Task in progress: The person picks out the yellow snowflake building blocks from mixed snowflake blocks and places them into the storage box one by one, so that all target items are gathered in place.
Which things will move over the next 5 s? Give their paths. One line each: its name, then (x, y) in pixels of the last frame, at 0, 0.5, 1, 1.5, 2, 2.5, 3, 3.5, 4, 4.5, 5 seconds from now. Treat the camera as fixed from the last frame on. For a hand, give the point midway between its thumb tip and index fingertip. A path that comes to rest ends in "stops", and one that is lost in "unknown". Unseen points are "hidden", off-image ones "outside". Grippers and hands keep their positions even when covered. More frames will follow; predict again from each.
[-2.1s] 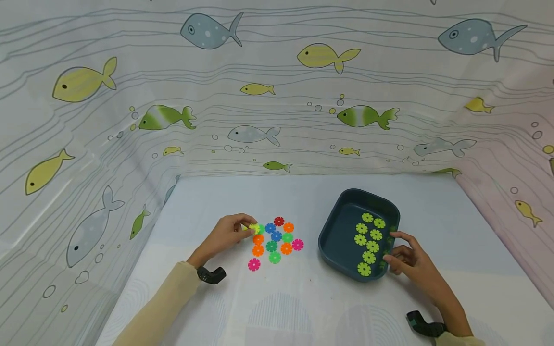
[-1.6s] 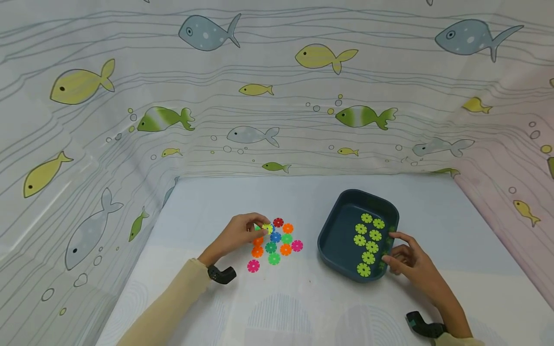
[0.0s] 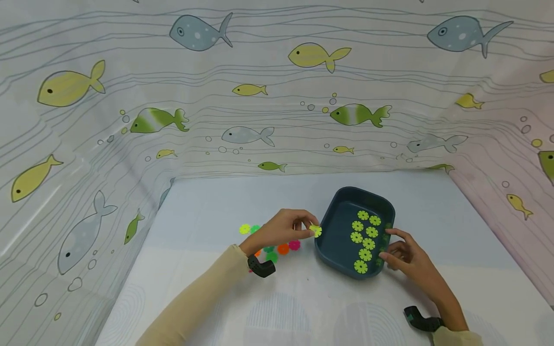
yellow snowflake block: (316, 231) (335, 231) (347, 239) (352, 242) (357, 249) (353, 248) stops
left hand: (311, 232) (331, 233) (344, 240) (350, 244) (355, 250) (351, 250) (349, 250) (352, 243) (335, 234) (310, 230) (283, 229)

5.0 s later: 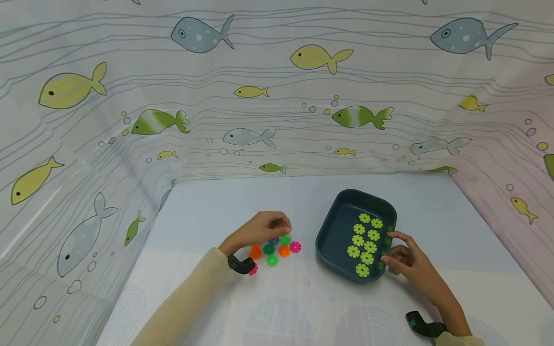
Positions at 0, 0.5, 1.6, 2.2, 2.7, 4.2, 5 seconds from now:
yellow snowflake block: hidden hidden (245, 231) (245, 232) (253, 228) (291, 228) (324, 235)
left hand: (284, 232) (256, 228) (239, 232) (241, 230) (248, 228) (286, 228) (321, 237)

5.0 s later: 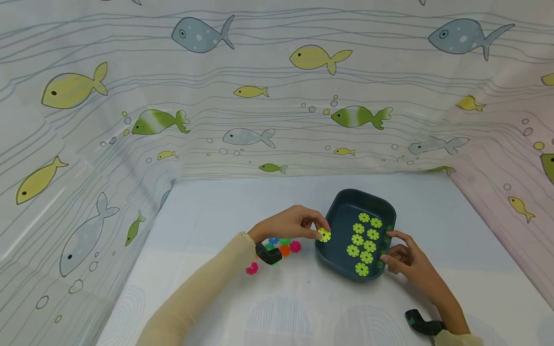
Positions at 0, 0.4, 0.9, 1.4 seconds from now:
yellow snowflake block: (324, 235) (340, 242) (353, 255) (350, 261)
left hand: (321, 236) (336, 244) (351, 257) (349, 262)

